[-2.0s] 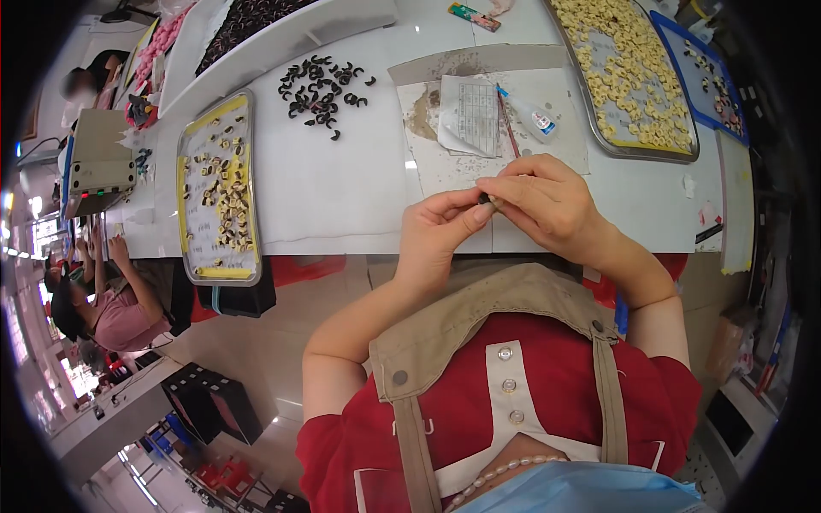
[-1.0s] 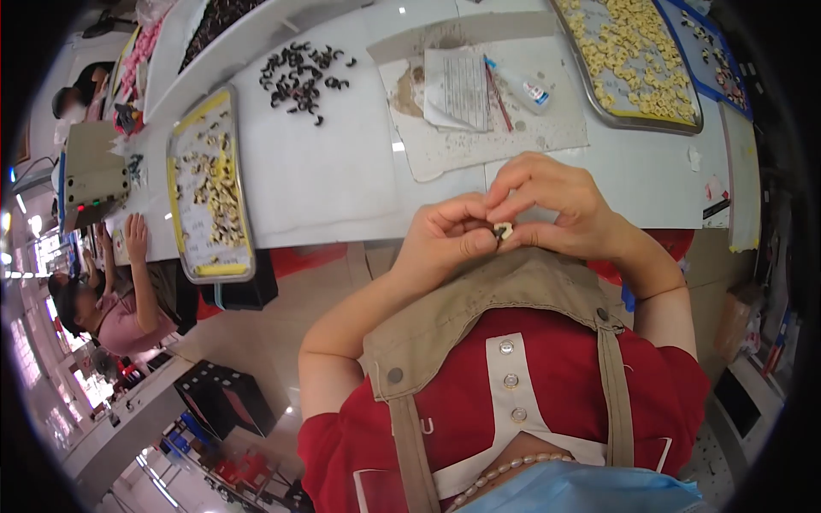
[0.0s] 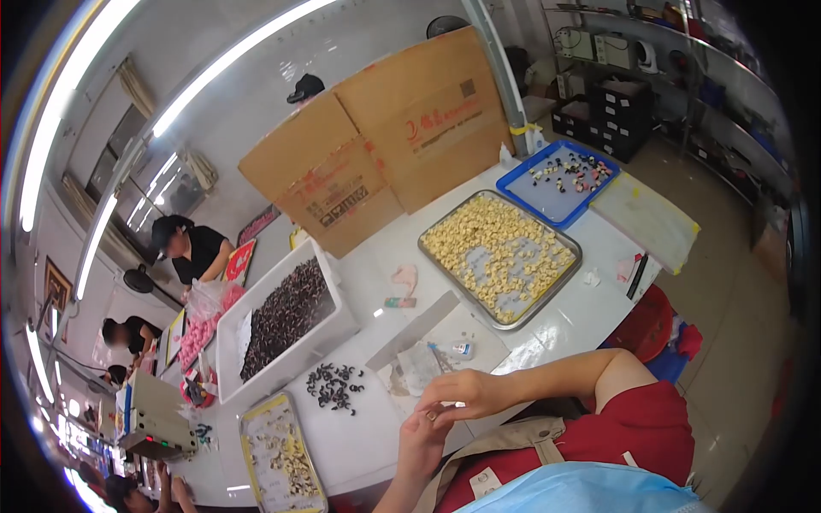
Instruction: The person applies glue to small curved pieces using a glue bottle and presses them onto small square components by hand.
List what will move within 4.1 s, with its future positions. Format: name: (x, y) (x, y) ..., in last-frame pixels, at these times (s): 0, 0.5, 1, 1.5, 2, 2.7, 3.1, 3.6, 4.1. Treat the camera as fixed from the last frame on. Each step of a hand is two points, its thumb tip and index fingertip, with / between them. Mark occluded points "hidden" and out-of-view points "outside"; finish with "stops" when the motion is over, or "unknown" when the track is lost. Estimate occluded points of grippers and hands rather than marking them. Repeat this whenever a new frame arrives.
small dark curved piece: (428, 417) (479, 415) (530, 399) (527, 394) (480, 388) (423, 415) (296, 471) hidden hidden
small cream square component: (431, 416) (481, 414) (532, 398) (529, 392) (482, 386) (424, 412) (295, 470) hidden hidden
left hand: (421, 418)/(440, 400) (467, 419)/(476, 399) (520, 402)/(528, 383) (529, 395)/(533, 382) (471, 386)/(492, 378) (414, 419)/(427, 408) (300, 464)/(294, 462) (351, 414)/(348, 413) (344, 417)/(341, 415)
right hand: (442, 421)/(425, 408) (496, 420)/(483, 406) (549, 401)/(540, 386) (541, 394)/(537, 381) (493, 387)/(486, 369) (443, 410)/(424, 386) (457, 381)/(445, 367) (474, 368)/(470, 362) (457, 360)/(454, 342)

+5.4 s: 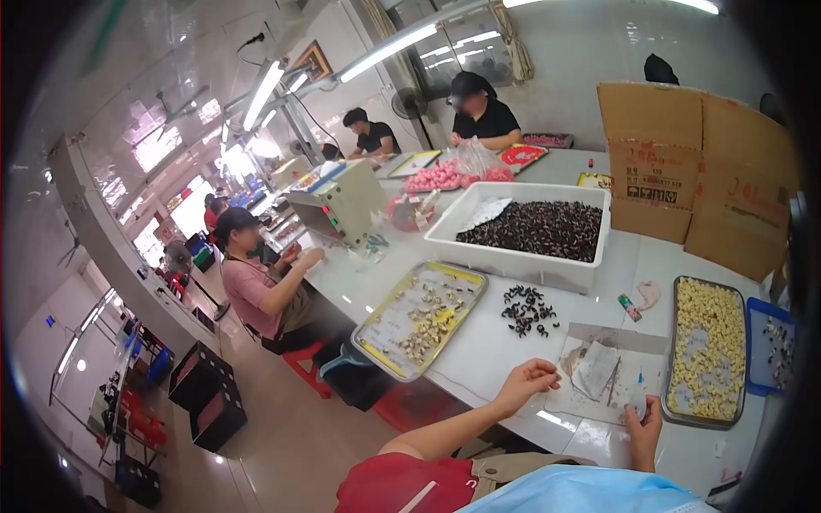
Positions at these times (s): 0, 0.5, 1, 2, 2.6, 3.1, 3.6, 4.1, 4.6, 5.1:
glue bottle with blue nozzle: (639, 401) (641, 405) (629, 414) (604, 436) (605, 435) (609, 432) (605, 433) (606, 434) (611, 429) (628, 380)
small dark curved piece: (557, 376) (578, 409) (576, 408) (570, 420) (571, 421) (574, 419) (571, 418) (572, 419) (573, 419) (568, 400)
left hand: (552, 378)/(554, 373) (571, 408)/(580, 405) (570, 414)/(578, 404) (568, 425)/(575, 414) (569, 426)/(575, 415) (572, 424)/(577, 414) (569, 424)/(575, 413) (570, 426)/(575, 413) (570, 424)/(574, 412) (562, 405)/(569, 396)
right hand: (629, 412)/(639, 402) (644, 401)/(641, 400) (633, 408)/(629, 410) (595, 436)/(608, 424) (596, 435)/(609, 425) (601, 433)/(613, 424) (596, 436)/(609, 427) (597, 436)/(610, 429) (605, 432)/(616, 424) (652, 381)/(660, 371)

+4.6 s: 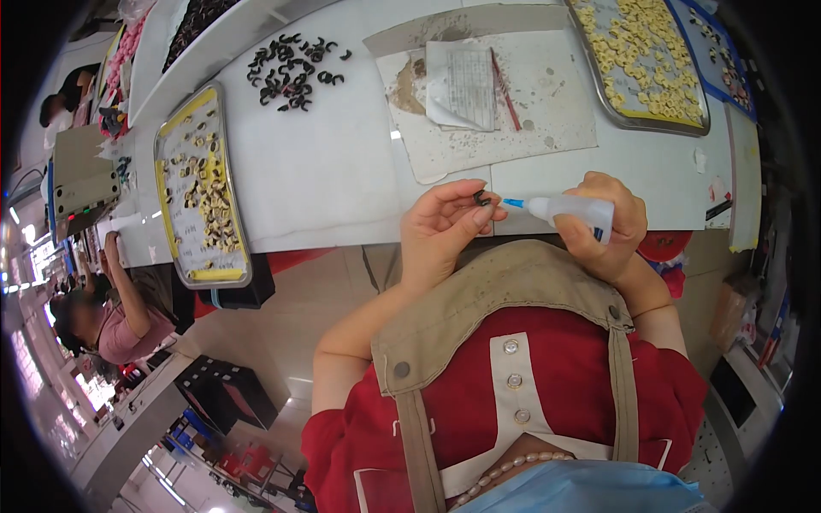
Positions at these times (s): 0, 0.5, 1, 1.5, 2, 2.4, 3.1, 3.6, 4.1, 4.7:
glue bottle with blue nozzle: (571, 212) (538, 88) stops
small dark curved piece: (481, 199) (451, 175) (460, 184) (493, 190) (497, 191) (498, 203) (506, 242) (477, 198) stops
small cream square component: hidden hidden hidden (539, 180) (521, 195) (508, 204) (513, 239) (482, 197) stops
left hand: (483, 212)/(475, 184) (446, 192)/(446, 163) (458, 201)/(459, 169) (493, 207)/(494, 171) (492, 203)/(501, 176) (489, 203)/(500, 187) (499, 240)/(507, 216) (462, 193)/(499, 187) (467, 203)/(508, 194) (471, 200)/(505, 195)
right hand: (558, 213)/(574, 195) (582, 80)/(585, 61) (617, 66)/(609, 52) (542, 191)/(536, 159) (527, 200)/(523, 178) (516, 205)/(503, 183) (511, 239)/(500, 223) (494, 205)/(486, 172) (501, 207)/(497, 170) (511, 202)/(502, 170)

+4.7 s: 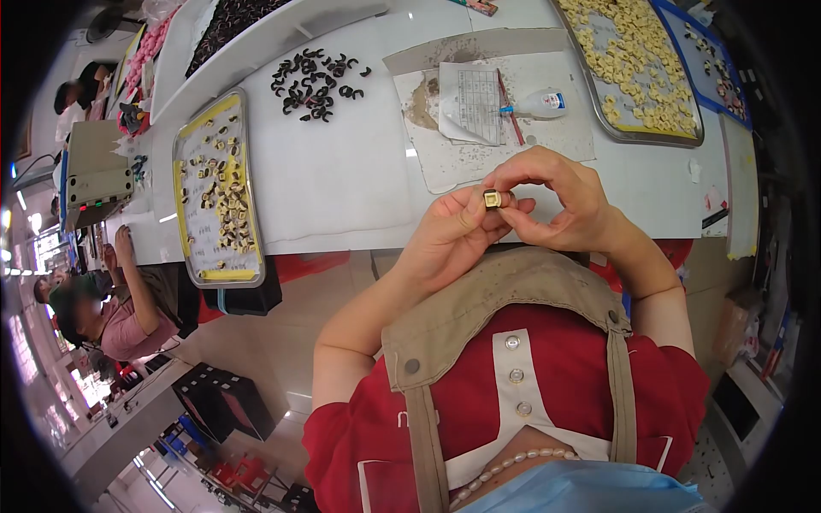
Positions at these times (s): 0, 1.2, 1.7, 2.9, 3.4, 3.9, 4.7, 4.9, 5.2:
glue bottle with blue nozzle: (540, 105) (540, 105) (546, 123) (551, 219) (555, 218) (567, 217) (558, 229) (563, 227) (590, 194)
small dark curved piece: hidden hidden (422, 179) (481, 207) (483, 208) (489, 205) (483, 210) (486, 211) (491, 207)
left hand: (479, 201)/(509, 198) (355, 99)/(351, 90) (423, 183)/(423, 164) (483, 218)/(480, 195) (484, 218)/(482, 196) (491, 217)/(488, 193) (486, 223)/(478, 196) (491, 222)/(483, 197) (494, 219)/(487, 195)
right hand: (514, 204)/(506, 174) (570, 148)/(568, 131) (548, 138)/(557, 110) (536, 225)/(550, 208) (538, 222)/(555, 210) (551, 221)/(568, 210) (541, 233)/(556, 221) (548, 231)/(563, 219) (580, 188)/(590, 179)

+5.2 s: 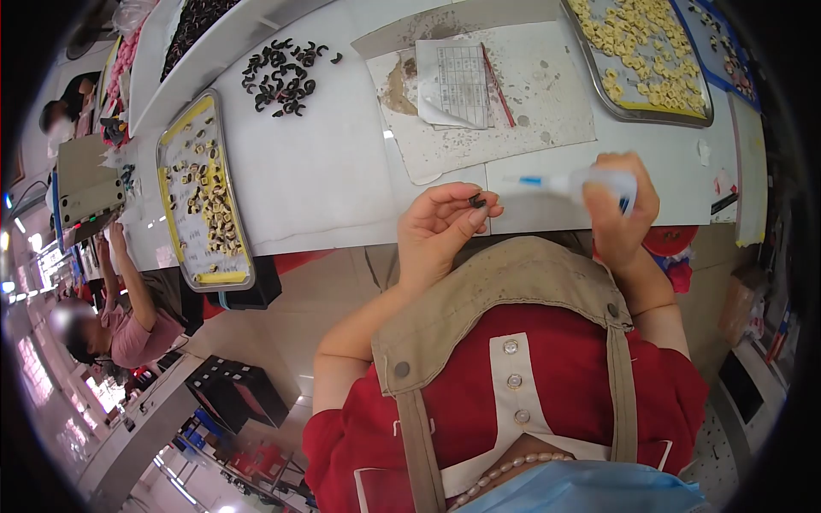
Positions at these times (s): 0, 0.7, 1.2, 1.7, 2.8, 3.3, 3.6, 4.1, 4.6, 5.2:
glue bottle with blue nozzle: (590, 186) (527, 77) stops
small dark curved piece: (477, 201) (451, 182) (488, 174) (479, 177) (505, 227) (477, 190) (484, 186) (443, 188) hidden hidden
small cream square component: hidden hidden hidden (493, 175) (511, 227) (482, 188) (488, 186) (447, 185) hidden hidden
left hand: (480, 215)/(472, 188) (453, 195)/(447, 167) (486, 189)/(489, 159) (473, 188)/(480, 166) (497, 230)/(512, 208) (461, 185)/(496, 190) (471, 179)/(505, 183) (416, 186)/(450, 179) (228, 186)/(223, 184) (270, 116)/(263, 115)
right hand: (578, 181)/(590, 169) (623, 75)/(622, 64) (598, 138)/(585, 115) (504, 181)/(475, 154) (515, 238)/(509, 212) (505, 198)/(509, 157) (508, 191)/(513, 155) (476, 194)/(465, 143) (531, 159)/(529, 107) (551, 94)/(552, 60)

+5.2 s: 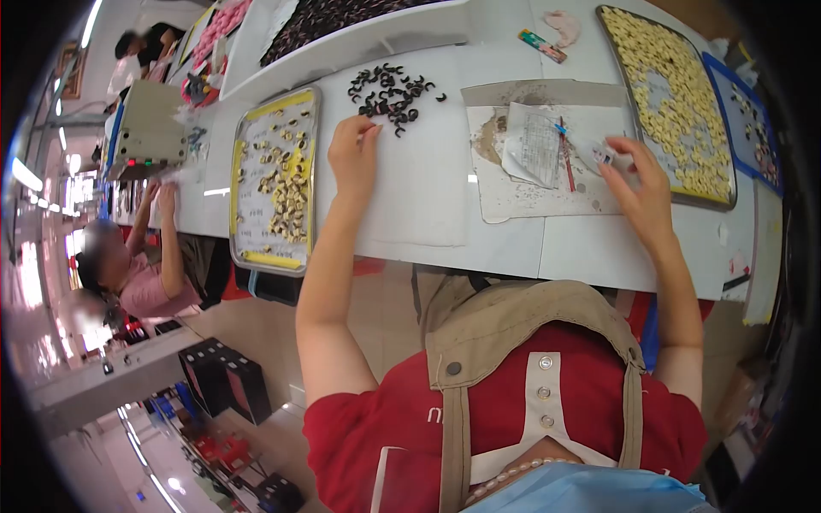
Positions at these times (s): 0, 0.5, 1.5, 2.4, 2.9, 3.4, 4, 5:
glue bottle with blue nozzle: (591, 150) (593, 166) (592, 257) (598, 254) (600, 260) (595, 261) (602, 249) (593, 154)
small dark curved piece: hidden (509, 213) hidden (536, 235) (533, 234) (532, 237) (533, 233) (545, 218)
left hand: (376, 129)/(370, 125) (510, 218)/(511, 202) unknown
right hand: (608, 170)/(614, 143) (589, 180)/(597, 170) (580, 259)/(595, 247) (588, 255)/(602, 246) (588, 262)/(604, 254) (584, 262)/(599, 256) (594, 253)/(607, 243) (657, 188)/(656, 170)

